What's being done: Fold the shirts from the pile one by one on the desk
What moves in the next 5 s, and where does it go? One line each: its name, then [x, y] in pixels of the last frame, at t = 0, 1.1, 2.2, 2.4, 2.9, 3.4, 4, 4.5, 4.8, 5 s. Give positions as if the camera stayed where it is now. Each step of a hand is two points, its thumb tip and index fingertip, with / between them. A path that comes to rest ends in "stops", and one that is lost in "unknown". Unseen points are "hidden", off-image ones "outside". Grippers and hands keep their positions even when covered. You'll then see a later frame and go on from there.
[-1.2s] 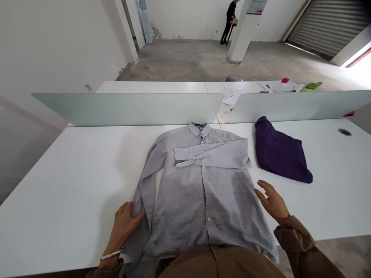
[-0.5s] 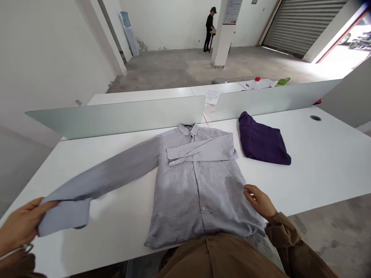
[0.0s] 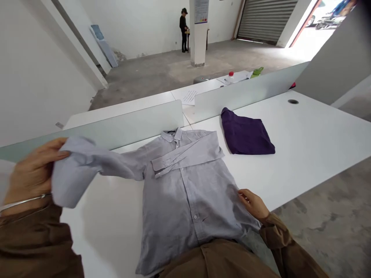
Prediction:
light gray button-up shirt: [187, 193] [186, 183] [184, 191] [184, 191] [185, 187] [186, 192] [185, 191] [186, 194] stops
left hand: [82, 142]/[90, 134] [160, 162]/[157, 157] [139, 202]/[134, 195] [136, 228]/[132, 217] [148, 258]/[143, 251] [144, 256]/[144, 256] [141, 261]/[144, 253] [145, 259]/[148, 253] [149, 268]/[150, 265] [147, 266]/[150, 261]
right hand: [239, 195]/[237, 194] [208, 160]/[206, 154] [252, 189]/[251, 183] [253, 203]/[255, 199] [249, 218]/[251, 220] [254, 217]/[257, 220] [254, 214]/[254, 210] [249, 217]/[249, 217] [251, 225]/[252, 222] [254, 223]/[255, 223]

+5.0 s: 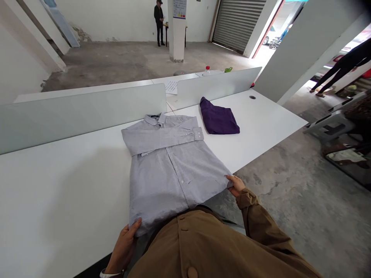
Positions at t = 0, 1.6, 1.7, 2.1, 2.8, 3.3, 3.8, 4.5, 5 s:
light gray button-up shirt: [172, 166] [173, 158] [170, 152] [170, 156] [169, 157] [168, 158] [166, 156] [160, 149] [150, 152]
right hand: [226, 176]/[226, 176] [219, 118]/[219, 120] [211, 116]/[211, 118] [196, 125]/[196, 125] [177, 131]/[175, 127] [191, 122]/[192, 118] [209, 146]/[214, 146] [200, 132]/[201, 131] [140, 173]/[136, 171]

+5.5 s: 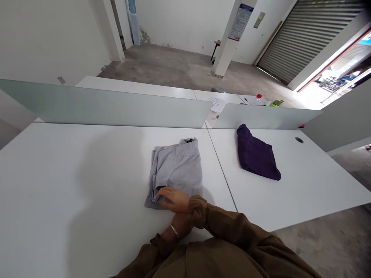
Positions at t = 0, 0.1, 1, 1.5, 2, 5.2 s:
light gray button-up shirt: [177, 171] [177, 171] [176, 174] [180, 166] outside hidden
purple button-up shirt: [256, 155] [256, 155] [256, 155] [256, 155] hidden [218, 193]
left hand: [196, 220]/[198, 214] [194, 221]/[197, 217] [196, 200]/[199, 191] [183, 207]/[187, 195] unknown
right hand: [163, 202]/[159, 195] [173, 192]/[169, 186] [190, 149]/[193, 145] [187, 138]/[185, 137] unknown

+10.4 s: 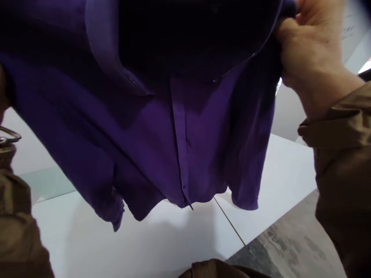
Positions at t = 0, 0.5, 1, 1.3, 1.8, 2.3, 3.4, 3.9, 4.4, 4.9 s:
purple button-up shirt: [174, 116] [170, 144] [166, 175] [174, 205] [176, 230] [191, 214] [182, 213] [180, 214] [175, 211] [185, 204]

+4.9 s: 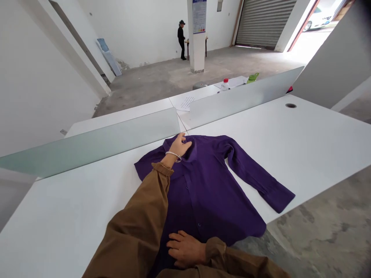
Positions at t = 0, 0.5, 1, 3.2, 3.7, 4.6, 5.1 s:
purple button-up shirt: [194, 197] [190, 195] [190, 195] [190, 195] [190, 195] [190, 195] [181, 202]
left hand: [186, 142]/[182, 135] [158, 187]/[156, 180] [155, 181]/[151, 176] [155, 185]/[151, 176] [153, 184]/[149, 177] [142, 204]/[138, 198] unknown
right hand: [174, 267]/[171, 256] [177, 257]/[173, 254] [194, 151]/[196, 142] [175, 169]/[177, 161] [199, 167]/[199, 161] [278, 225]/[284, 222] [259, 233]/[259, 233]

